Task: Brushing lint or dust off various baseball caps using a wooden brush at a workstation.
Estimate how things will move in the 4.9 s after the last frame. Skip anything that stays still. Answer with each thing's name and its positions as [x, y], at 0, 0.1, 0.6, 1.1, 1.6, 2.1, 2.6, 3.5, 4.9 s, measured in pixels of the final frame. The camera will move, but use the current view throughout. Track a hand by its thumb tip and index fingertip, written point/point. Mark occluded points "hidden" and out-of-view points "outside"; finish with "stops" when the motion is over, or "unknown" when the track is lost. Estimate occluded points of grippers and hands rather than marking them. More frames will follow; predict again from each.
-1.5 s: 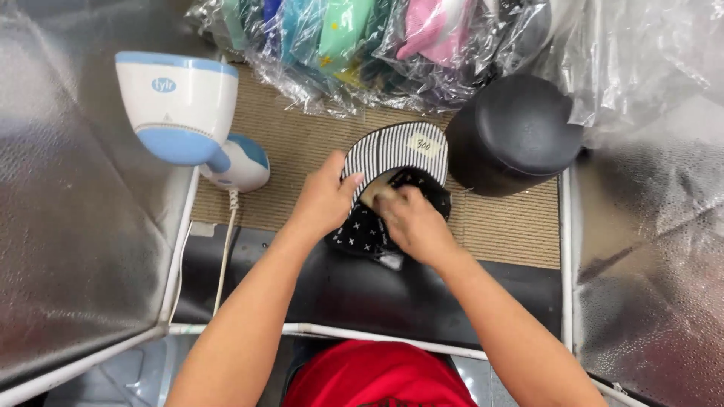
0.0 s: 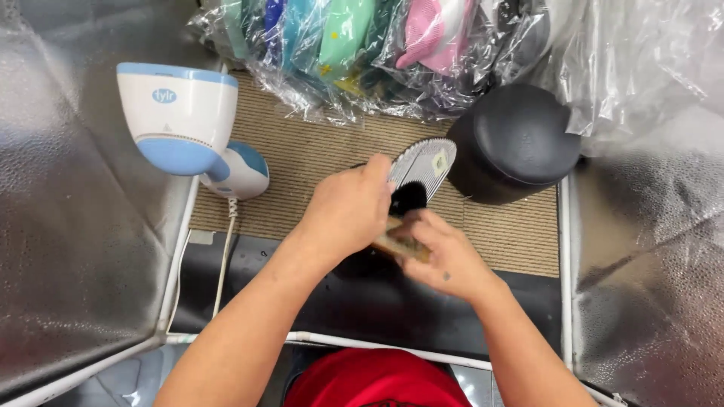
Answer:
black patterned baseball cap with striped brim: [403, 201] [399, 209] [395, 198] [390, 202] [368, 190] [353, 220] [385, 186] [386, 205] [385, 211]
wooden bristle brush: [400, 241] [405, 204] [373, 260] [378, 268] [474, 240] [438, 238] [450, 218] [384, 218] [389, 214]
left hand: [389, 186]/[381, 182] [395, 185]/[391, 177] [382, 174]/[374, 166] [376, 182]/[365, 177] [334, 172]/[325, 167] [321, 263]/[278, 235] [344, 239]/[334, 223] [361, 263]/[362, 257] [356, 265]/[359, 257]
right hand: [396, 257]/[394, 236] [401, 226]/[404, 208] [383, 278]/[379, 270] [387, 288]/[383, 275] [504, 240]/[482, 226] [456, 257]/[458, 226] [473, 232]/[469, 203] [386, 226]/[383, 217] [388, 221]/[387, 215]

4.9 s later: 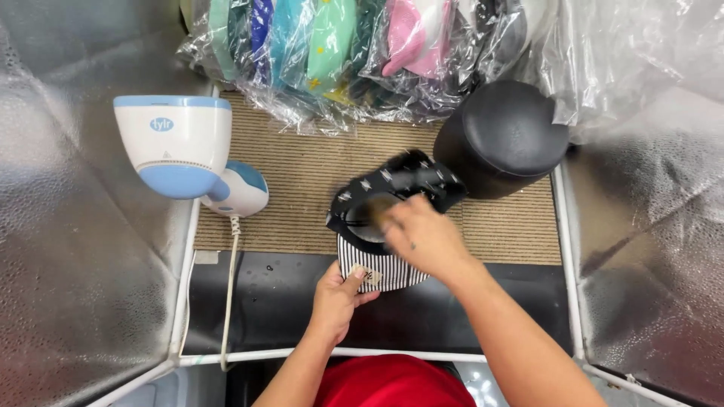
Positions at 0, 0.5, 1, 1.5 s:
wooden bristle brush: [388, 217] [417, 198] [385, 257] [458, 213]
left hand: [360, 270]/[363, 261] [361, 272]/[363, 264] [356, 255]/[365, 251] [353, 255]/[359, 251]
right hand: [388, 224]/[386, 218] [404, 220]/[403, 207] [390, 289]/[385, 257] [451, 244]/[460, 218]

